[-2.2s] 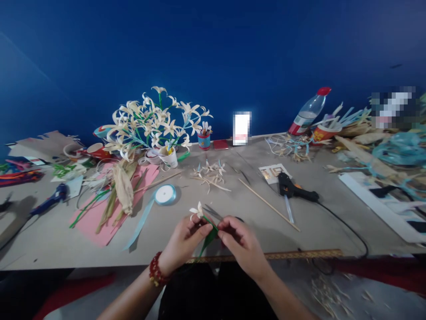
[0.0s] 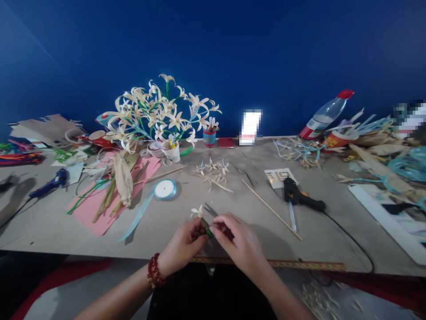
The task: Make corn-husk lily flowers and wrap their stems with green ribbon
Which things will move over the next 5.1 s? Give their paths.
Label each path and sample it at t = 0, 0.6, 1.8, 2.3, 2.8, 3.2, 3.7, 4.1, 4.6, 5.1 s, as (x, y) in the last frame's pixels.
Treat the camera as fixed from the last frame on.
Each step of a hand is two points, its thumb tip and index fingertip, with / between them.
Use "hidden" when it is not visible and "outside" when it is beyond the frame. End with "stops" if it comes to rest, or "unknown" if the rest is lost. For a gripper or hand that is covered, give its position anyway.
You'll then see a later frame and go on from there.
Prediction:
corn-husk lily with green stem: (201, 217) (206, 217) (207, 216) (216, 211) (212, 211) (205, 212) (194, 212) (196, 212) (198, 214) (200, 219)
green ribbon strip: (207, 235) (209, 238) (209, 242) (194, 253) (195, 250) (189, 253) (181, 255) (178, 259) (176, 261) (174, 266)
black-handled scissors: (216, 214) (216, 214) (216, 214) (216, 214) (216, 214) (216, 214) (216, 214) (224, 219) (228, 262) (212, 266)
left hand: (210, 235)/(209, 236) (206, 229)/(209, 228) (198, 218)/(200, 221) (161, 220)/(161, 229) (208, 229)/(212, 232) (213, 231)/(207, 236) (202, 225)/(198, 232) (205, 224)/(200, 230) (206, 230)/(202, 231) (206, 237)/(203, 235)
right hand: (215, 228)/(215, 231) (217, 228)/(216, 230) (211, 227)/(214, 231) (218, 217)/(220, 223) (215, 221)/(218, 222) (206, 222)/(209, 221) (235, 226)/(239, 228) (238, 228)/(239, 227) (239, 276)/(242, 286) (213, 273)/(222, 283)

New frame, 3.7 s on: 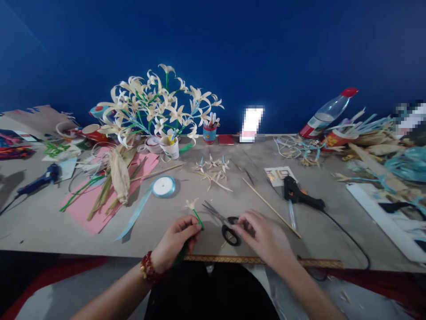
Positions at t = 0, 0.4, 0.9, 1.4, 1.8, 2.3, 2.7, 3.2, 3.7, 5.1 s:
corn-husk lily with green stem: (194, 211) (196, 211) (198, 213) (199, 217) stops
green ribbon strip: (181, 255) (178, 259) (175, 261) stops
black-handled scissors: (225, 224) (228, 219) (238, 270) (219, 271) (219, 270) (219, 266) stops
left hand: (203, 224)/(198, 231) (206, 223)/(201, 229) (206, 229)/(202, 229) (206, 236)/(203, 234) (209, 236)/(202, 236) stops
right hand: (236, 225)/(240, 227) (238, 226)/(239, 226) (240, 276)/(242, 285) (214, 273)/(222, 282) (212, 269)/(221, 277) (214, 267)/(223, 277) (218, 270)/(225, 280) (217, 267)/(227, 280) (214, 268)/(225, 279) (213, 267)/(227, 278)

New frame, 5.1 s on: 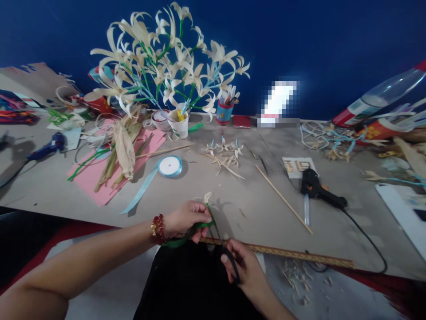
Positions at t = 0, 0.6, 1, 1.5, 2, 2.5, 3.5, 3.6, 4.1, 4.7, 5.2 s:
corn-husk lily with green stem: (207, 202) (206, 204) (207, 203) (209, 203) (210, 205) (210, 205) (235, 197) (237, 197) (243, 186) (245, 170) (249, 129)
green ribbon strip: (178, 243) (175, 245) (176, 246) (177, 245) (192, 220) (118, 232) (199, 226) (203, 224) (221, 215) (218, 206) (216, 201)
black-handled scissors: (223, 248) (222, 248) (222, 249) (222, 248) (262, 214) (255, 209) (287, 215) stops
left hand: (216, 220)/(208, 222) (213, 223)/(209, 226) (213, 223)/(209, 226) (214, 221)/(208, 224) (196, 213)/(190, 220) (149, 184)/(151, 188) (213, 211)/(205, 218) (217, 206)/(214, 212) (232, 200)/(222, 214) (231, 189)/(231, 192) (220, 187)/(219, 198)
right hand: (218, 251)/(230, 261) (216, 252)/(229, 261) (215, 251)/(228, 261) (215, 252)/(226, 261) (271, 223)/(272, 217) (262, 215)/(262, 214) (225, 206)/(230, 207) (226, 206)/(231, 206) (233, 195)/(234, 199) (238, 178)/(239, 182) (253, 136)/(249, 135)

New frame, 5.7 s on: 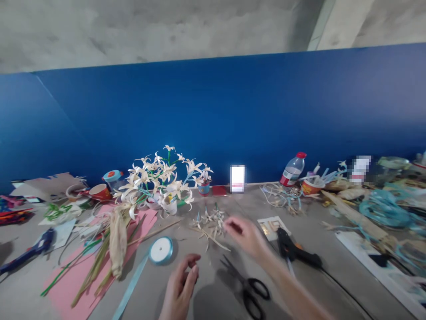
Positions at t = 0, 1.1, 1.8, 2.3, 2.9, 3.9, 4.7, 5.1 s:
green ribbon strip: hidden (162, 285) (210, 281) (207, 269) (205, 281) (193, 295) (179, 251) (176, 225)
left hand: (197, 264)/(200, 259) (140, 290)/(139, 291) (221, 283)/(220, 287) (210, 268)/(207, 286) (202, 279)/(201, 285) (186, 311)/(183, 311) (156, 217)/(157, 214) (183, 255)/(188, 245)
right hand: (226, 228)/(222, 230) (263, 250)/(264, 253) (225, 281)/(213, 275) (231, 277)/(226, 270) (225, 268)/(227, 281) (240, 241)/(241, 244) (203, 276)/(195, 265) (216, 285)/(221, 297)

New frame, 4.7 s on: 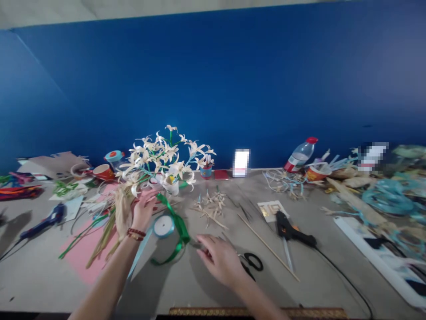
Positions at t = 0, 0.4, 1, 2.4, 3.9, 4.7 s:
green ribbon strip: (181, 228) (178, 204) (175, 212) (172, 227) stops
left hand: (159, 197)/(159, 193) (185, 230)/(190, 222) (179, 238)/(182, 234) (213, 243)/(212, 248) (217, 243)/(215, 250) (217, 251)/(219, 256)
right hand: (203, 249)/(196, 240) (215, 257)/(219, 267) (236, 224)/(235, 227) (214, 248)/(216, 256) (218, 250)/(221, 259) (221, 245)/(220, 249)

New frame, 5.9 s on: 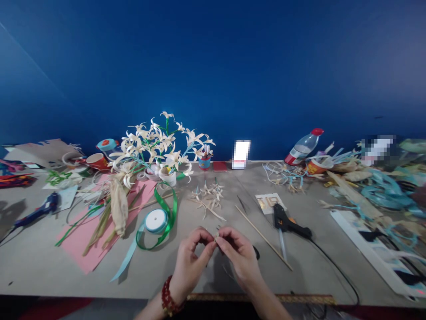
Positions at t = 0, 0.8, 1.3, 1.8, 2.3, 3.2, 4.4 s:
black hot glue gun: (286, 223) (286, 223) (286, 223) (286, 224) (285, 222) (291, 217) (305, 213)
right hand: (218, 238)/(217, 239) (219, 237)/(219, 240) (221, 237)/(221, 240) (298, 229)/(292, 215) (295, 230)/(286, 214) (297, 224)/(293, 216) (309, 221)/(305, 209)

